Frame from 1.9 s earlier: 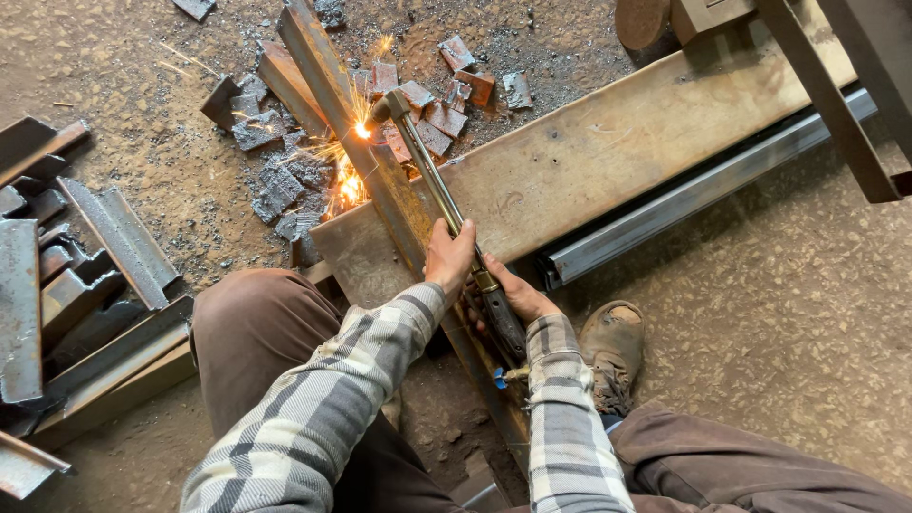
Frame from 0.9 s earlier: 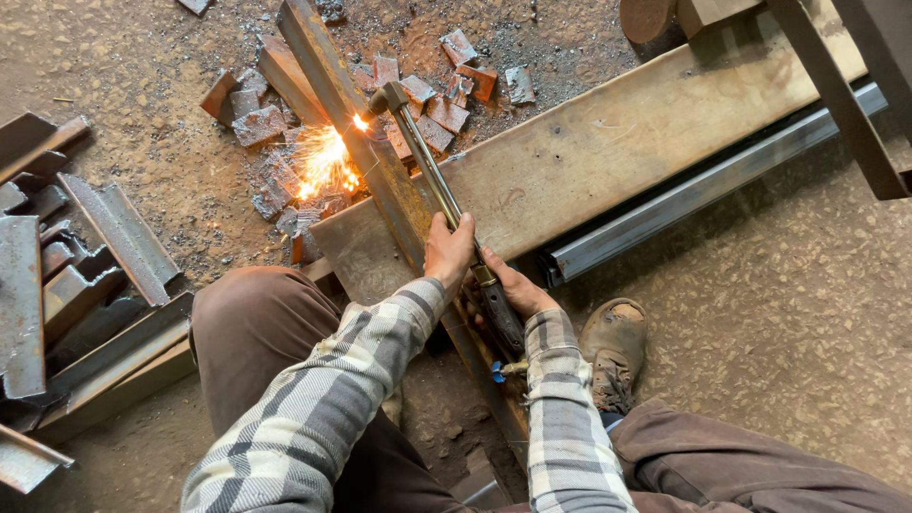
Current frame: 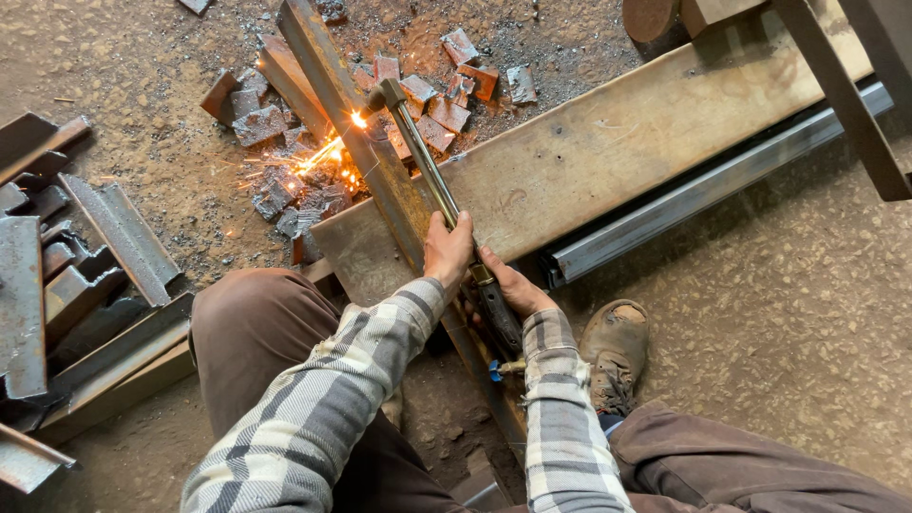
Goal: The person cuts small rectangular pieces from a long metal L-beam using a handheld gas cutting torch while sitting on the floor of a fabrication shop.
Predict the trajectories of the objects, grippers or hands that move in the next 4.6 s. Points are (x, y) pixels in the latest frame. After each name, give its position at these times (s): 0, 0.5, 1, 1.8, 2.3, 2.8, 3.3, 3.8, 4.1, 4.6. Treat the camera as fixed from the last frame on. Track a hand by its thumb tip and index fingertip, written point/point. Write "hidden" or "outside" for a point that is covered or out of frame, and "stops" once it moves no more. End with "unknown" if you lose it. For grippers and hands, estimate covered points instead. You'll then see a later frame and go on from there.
gas cutting torch: (453, 218) (454, 218) (453, 217) (454, 218) (420, 232) (422, 246) (406, 235) stops
left hand: (464, 214)/(458, 225) (464, 212)/(459, 223) (462, 211)/(457, 224) (465, 208)/(458, 223) (426, 234)/(436, 239) (419, 225)/(438, 232) (401, 227)/(419, 234) (407, 233)/(415, 233) stops
right hand: (485, 247)/(464, 282) (486, 246)/(464, 279) (485, 245)/(464, 281) (486, 243)/(464, 276) (461, 270)/(448, 307) (462, 288)/(470, 332) (437, 292)/(462, 290) stops

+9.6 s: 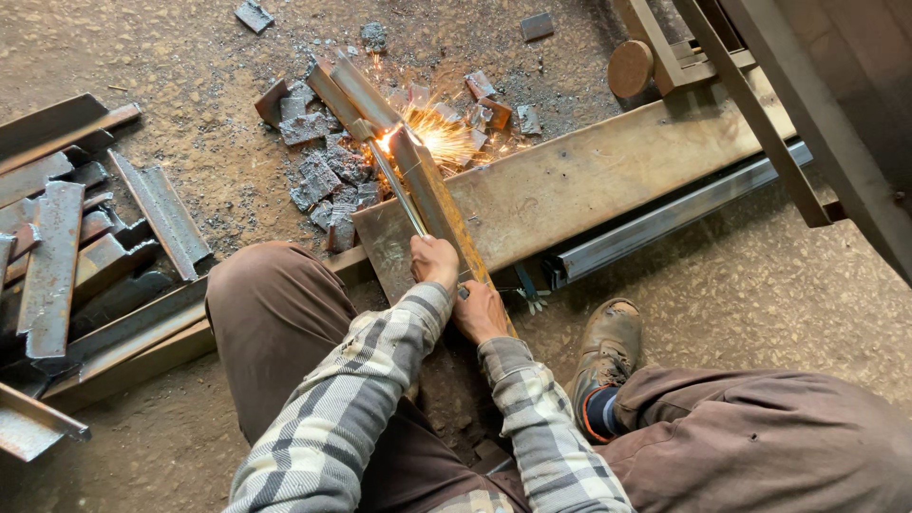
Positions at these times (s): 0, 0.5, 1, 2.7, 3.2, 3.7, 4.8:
gas cutting torch: (426, 238) (445, 231) (509, 238) (535, 203) hidden hidden (531, 240)
left hand: (426, 237)/(429, 243) (448, 232)/(451, 240) (519, 231)/(507, 236) (554, 181)/(545, 184) unknown
right hand: (449, 292)/(460, 288) (478, 268)/(468, 305) (531, 261)/(502, 298) (895, 389)/(911, 381) (735, 325)/(736, 328) (683, 329)/(690, 331) (768, 398)/(768, 393)

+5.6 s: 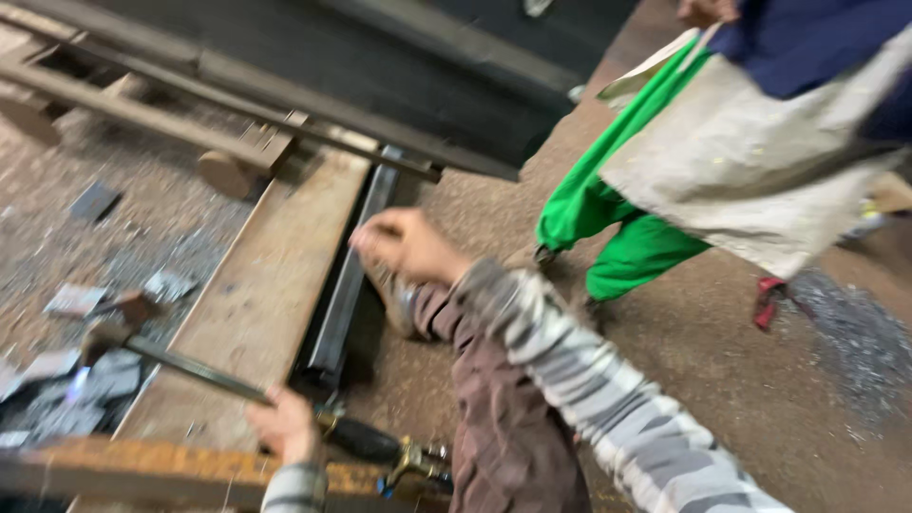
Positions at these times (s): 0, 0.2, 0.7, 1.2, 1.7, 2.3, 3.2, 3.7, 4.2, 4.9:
gas cutting torch: (271, 402) (225, 366) (247, 375) (271, 384) (296, 394) (230, 420) (223, 418) stops
left hand: (272, 384)/(258, 400) (282, 362)/(271, 378) unknown
right hand: (358, 238)/(362, 240) (344, 343)/(352, 327) (356, 353)/(367, 338) (343, 387)/(359, 362) (320, 403)/(323, 415) (273, 410)/(281, 452) (261, 411)/(267, 450) (259, 411)/(263, 444) stops

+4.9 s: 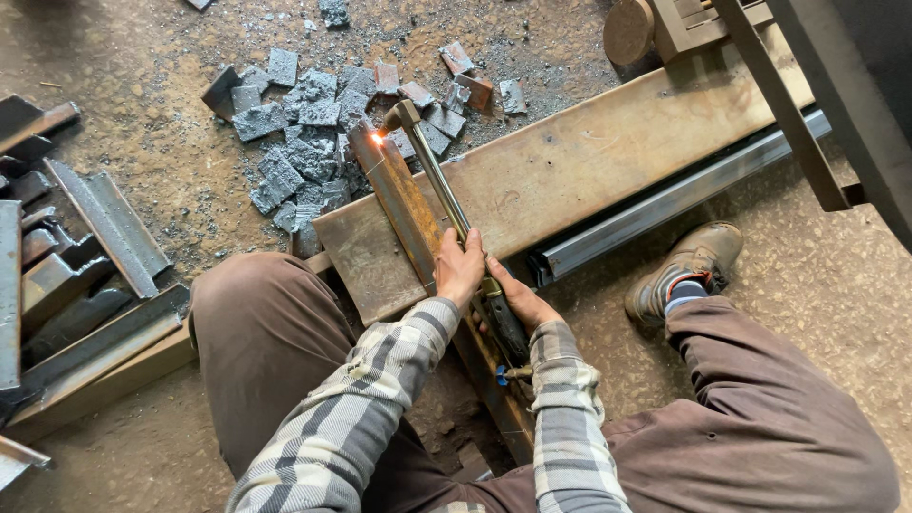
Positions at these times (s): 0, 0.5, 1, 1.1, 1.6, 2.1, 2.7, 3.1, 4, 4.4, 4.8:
right hand: (491, 260)/(471, 272) (493, 258)/(472, 282) (493, 258)/(472, 284) (493, 258)/(472, 285) (493, 259)/(473, 291) (492, 258)/(472, 284) (492, 257)/(471, 284) (491, 257)/(472, 282) (492, 257)/(472, 285) (493, 258)/(474, 289) (494, 259)/(476, 291)

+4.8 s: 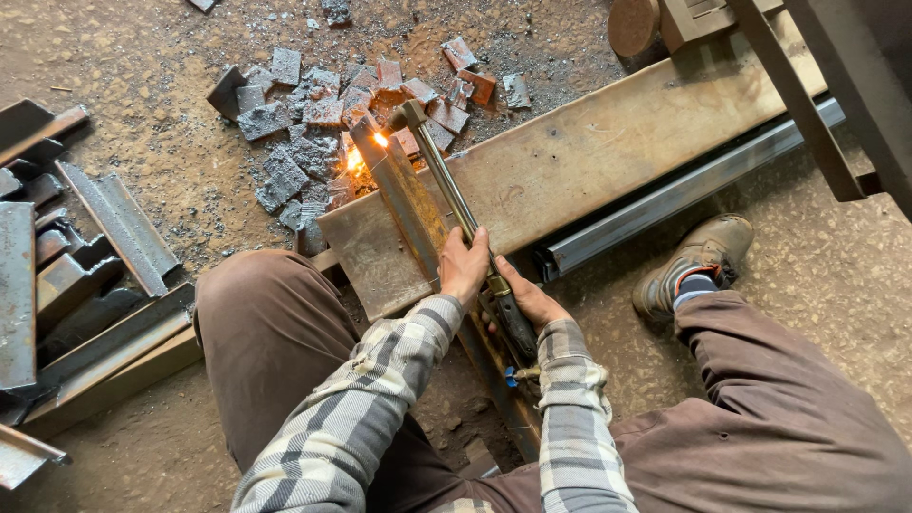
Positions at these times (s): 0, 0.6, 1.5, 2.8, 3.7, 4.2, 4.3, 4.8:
right hand: (500, 257)/(482, 289) (500, 257)/(484, 297) (504, 260)/(488, 303) (507, 264)/(490, 307) stops

